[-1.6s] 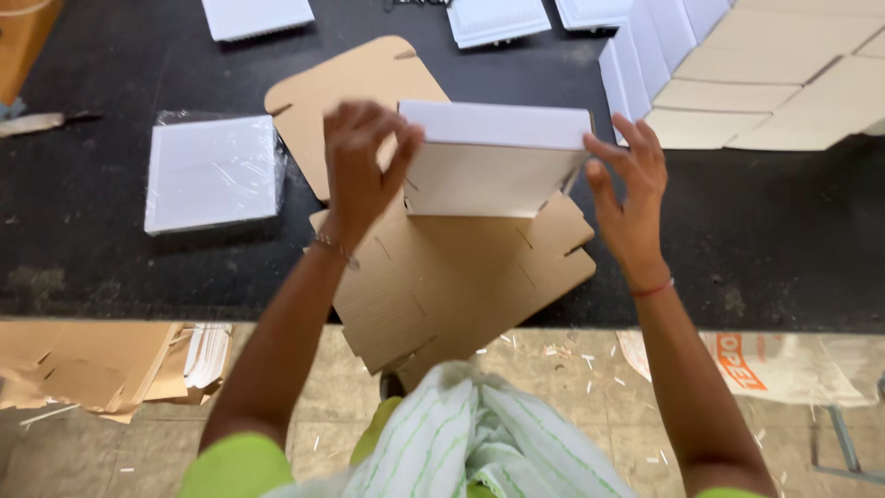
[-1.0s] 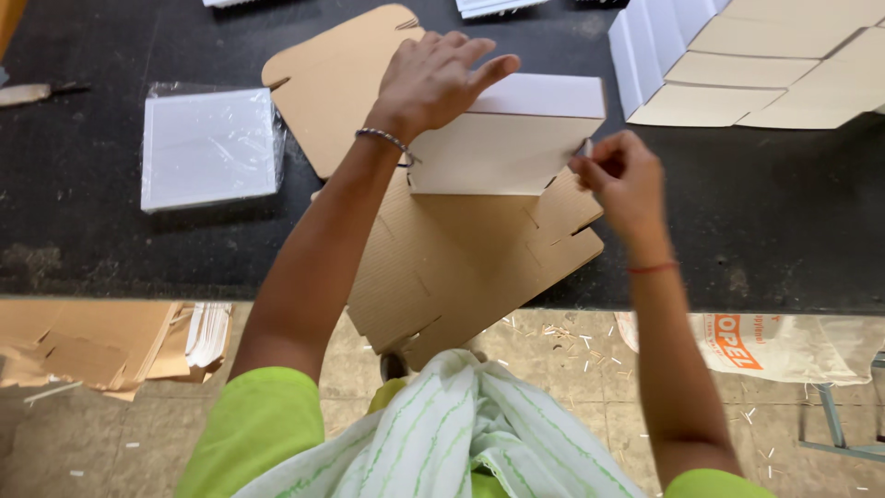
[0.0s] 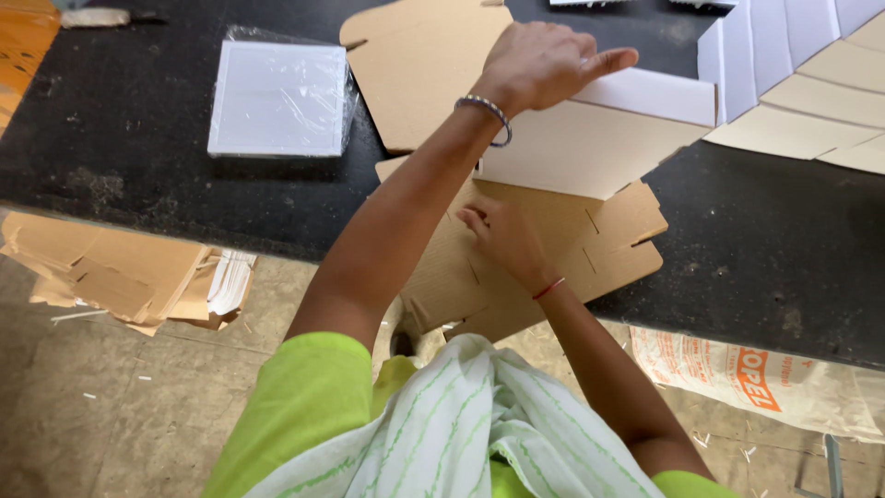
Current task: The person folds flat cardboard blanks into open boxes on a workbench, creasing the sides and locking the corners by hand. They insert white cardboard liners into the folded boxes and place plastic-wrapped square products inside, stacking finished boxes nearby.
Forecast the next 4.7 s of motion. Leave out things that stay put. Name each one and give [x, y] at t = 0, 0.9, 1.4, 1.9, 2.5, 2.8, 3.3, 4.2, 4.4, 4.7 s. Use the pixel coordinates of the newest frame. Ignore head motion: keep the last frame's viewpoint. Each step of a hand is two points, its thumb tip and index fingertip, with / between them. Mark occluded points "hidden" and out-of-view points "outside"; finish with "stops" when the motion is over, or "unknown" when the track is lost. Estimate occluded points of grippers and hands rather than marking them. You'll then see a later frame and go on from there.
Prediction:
closed white cardboard box: [592, 130] [587, 187] [584, 228] [698, 233] [878, 231] [839, 230] stops
cardboard blank folded into a white box: [477, 194] [477, 194] [477, 194] [477, 194] [463, 180] [458, 178] [477, 180] [480, 183] [486, 179] [470, 171]
stack of flat brown cardboard blanks: [498, 214] [498, 214] [498, 214] [498, 214] [471, 194] [462, 192] [479, 191] stops
right hand: [462, 214]/[458, 217] [424, 342]/[418, 311] [575, 295]/[545, 281] [690, 290]/[677, 281] outside/[873, 254] [775, 252]/[769, 248] [549, 309]/[557, 298] [639, 239]/[638, 214] [625, 243]/[619, 228] [569, 251]/[572, 237]

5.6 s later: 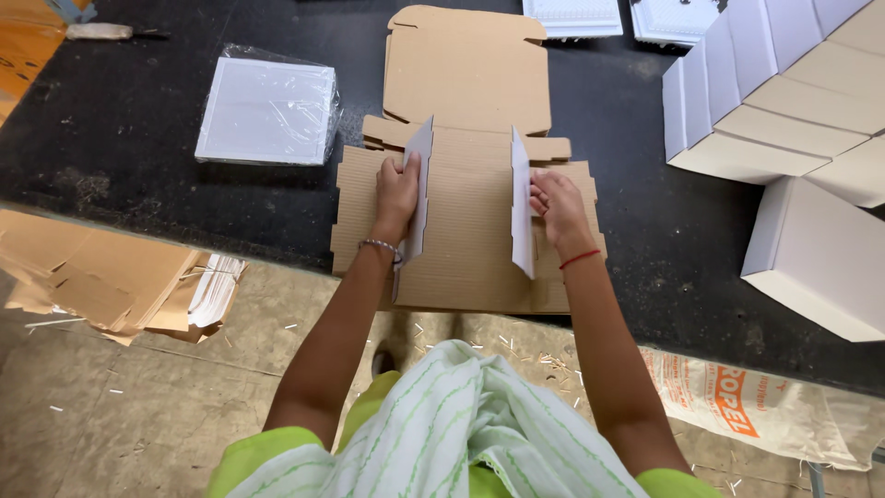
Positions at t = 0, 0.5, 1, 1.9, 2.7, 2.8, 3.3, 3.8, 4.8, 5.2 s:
cardboard blank folded into a white box: [470, 173] [473, 181] [471, 189] [468, 217] [474, 208] [478, 206] [486, 182] [485, 193] [496, 191] [494, 195]
left hand: [415, 145]/[402, 158] [428, 176]/[412, 146] [445, 165]/[439, 160] [331, 288]/[338, 281] [424, 308]/[415, 272] [402, 295]/[399, 262] [401, 95]/[423, 109] [393, 111]/[422, 133] [446, 169]/[426, 148] [428, 178]/[426, 151]
right hand: [537, 160]/[533, 164] [518, 200]/[548, 162] [504, 184]/[514, 181] [627, 305]/[594, 303] [488, 332]/[470, 304] [497, 315]/[478, 296] [502, 285]/[490, 278] [500, 285]/[489, 277] [475, 286]/[447, 269] [474, 302]/[448, 208]

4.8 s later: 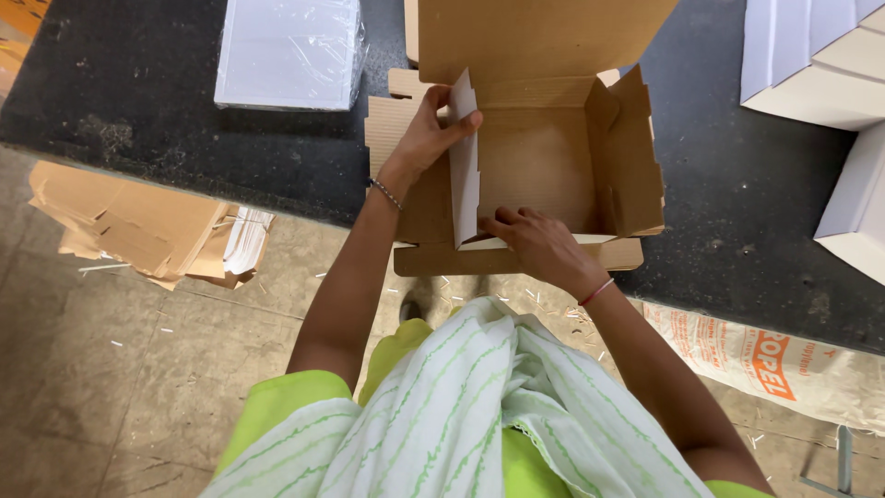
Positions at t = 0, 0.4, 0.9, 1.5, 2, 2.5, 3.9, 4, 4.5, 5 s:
cardboard blank folded into a white box: [536, 138] [534, 142] [541, 138] [543, 142] [544, 145] [551, 155] [545, 165] [545, 163] [542, 154] [544, 149]
left hand: [482, 113]/[459, 88] [461, 123]/[460, 92] [468, 141]/[458, 101] [474, 146]/[459, 106] [475, 164]/[454, 116] [484, 170]/[456, 125] [493, 167]/[440, 108] stops
right hand: [509, 242]/[480, 224] [508, 260]/[483, 158] [494, 269]/[471, 179] [491, 285]/[477, 190] [502, 283]/[484, 210] [500, 221]/[475, 196] [531, 269]/[533, 264] [531, 266]/[533, 261] [470, 251]/[509, 202] [514, 178]/[499, 188]

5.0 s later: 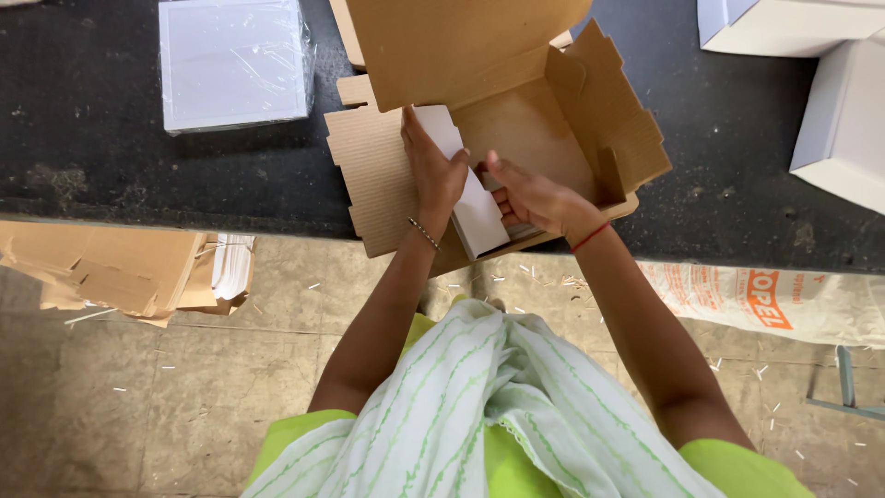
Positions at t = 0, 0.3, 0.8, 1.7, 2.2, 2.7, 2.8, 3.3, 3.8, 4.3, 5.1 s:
cardboard blank folded into a white box: [514, 125] [511, 129] [544, 99] [499, 103] [497, 82] [484, 87] [486, 110] [516, 112] [515, 110] [516, 95] [511, 87]
left hand: [465, 146]/[403, 97] [451, 150]/[403, 100] [523, 207]/[510, 177] [477, 182]/[472, 167] [386, 114]/[406, 85] [475, 180]/[488, 175] [435, 178]/[447, 171] [476, 219]/[449, 174] [478, 206]/[468, 193] [473, 160]/[465, 140] [494, 167]/[472, 166]
right hand: [489, 158]/[475, 171] [468, 224]/[477, 199] [565, 199]/[554, 183] [505, 194]/[514, 184] [513, 218]/[518, 193] [609, 110]/[587, 94] [575, 153]/[565, 146] [571, 195]/[564, 176] [561, 196]/[532, 188] [556, 162]/[538, 136] [501, 175]/[522, 155]

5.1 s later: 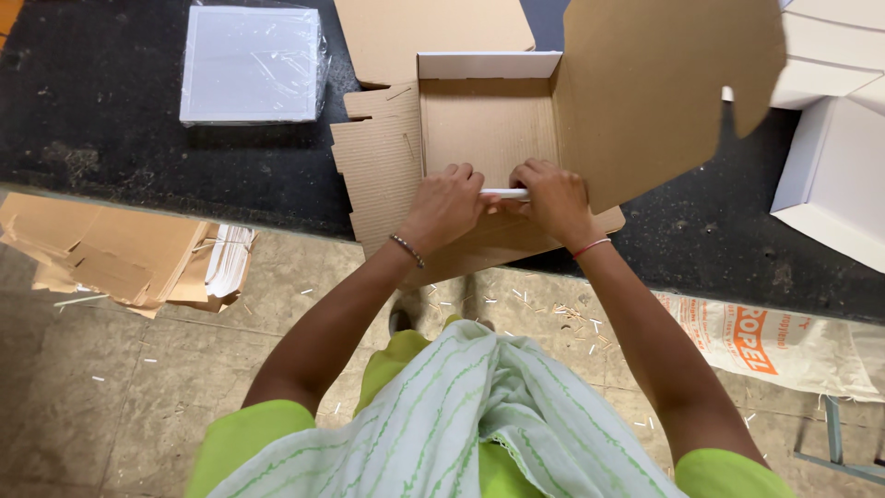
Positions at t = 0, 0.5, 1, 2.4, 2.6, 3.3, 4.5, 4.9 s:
cardboard blank folded into a white box: [514, 125] [489, 118] [507, 122] [520, 108] [501, 121] [495, 123] [496, 154] [490, 153]
plastic-wrapped white square product: [252, 65] [252, 65] [261, 62] [528, 122] [549, 126] [494, 152] hidden hidden
left hand: [492, 197]/[472, 194] [523, 221]/[524, 181] [227, 74]/[170, 87] [418, 157]/[417, 114] [423, 185]/[412, 141] [436, 178]/[416, 149] [410, 154]/[420, 147] [431, 238]/[427, 168]
right hand: [499, 205]/[520, 188] [545, 187]/[541, 169] [569, 193]/[548, 171] [574, 98]/[577, 70] [604, 120]/[610, 100] [542, 160]/[557, 146] [587, 162]/[573, 144] [551, 238]/[559, 172]

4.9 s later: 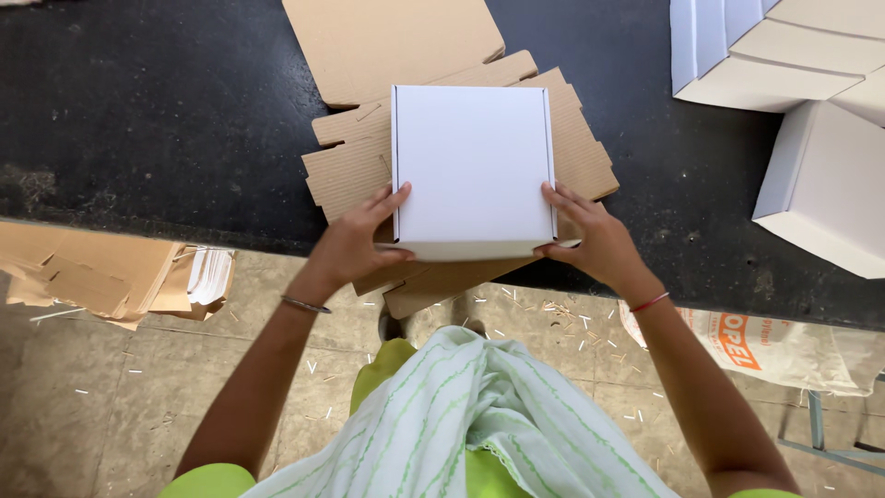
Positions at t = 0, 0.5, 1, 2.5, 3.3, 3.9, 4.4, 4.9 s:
cardboard blank folded into a white box: [473, 169] [485, 125] [491, 78] [498, 81] [498, 81] [502, 79] [506, 77] [518, 81]
left hand: [413, 258]/[407, 186] [399, 131]/[347, 45] outside outside outside/[483, 10] outside [415, 84]/[390, 74] [469, 226]/[471, 220]
right hand: [538, 255]/[544, 187] [600, 145]/[620, 84] [641, 22]/[642, 2] [593, 92]/[621, 80] [537, 150]/[541, 169] [536, 146]/[553, 172] [547, 149]/[550, 163] [555, 147]/[559, 155]

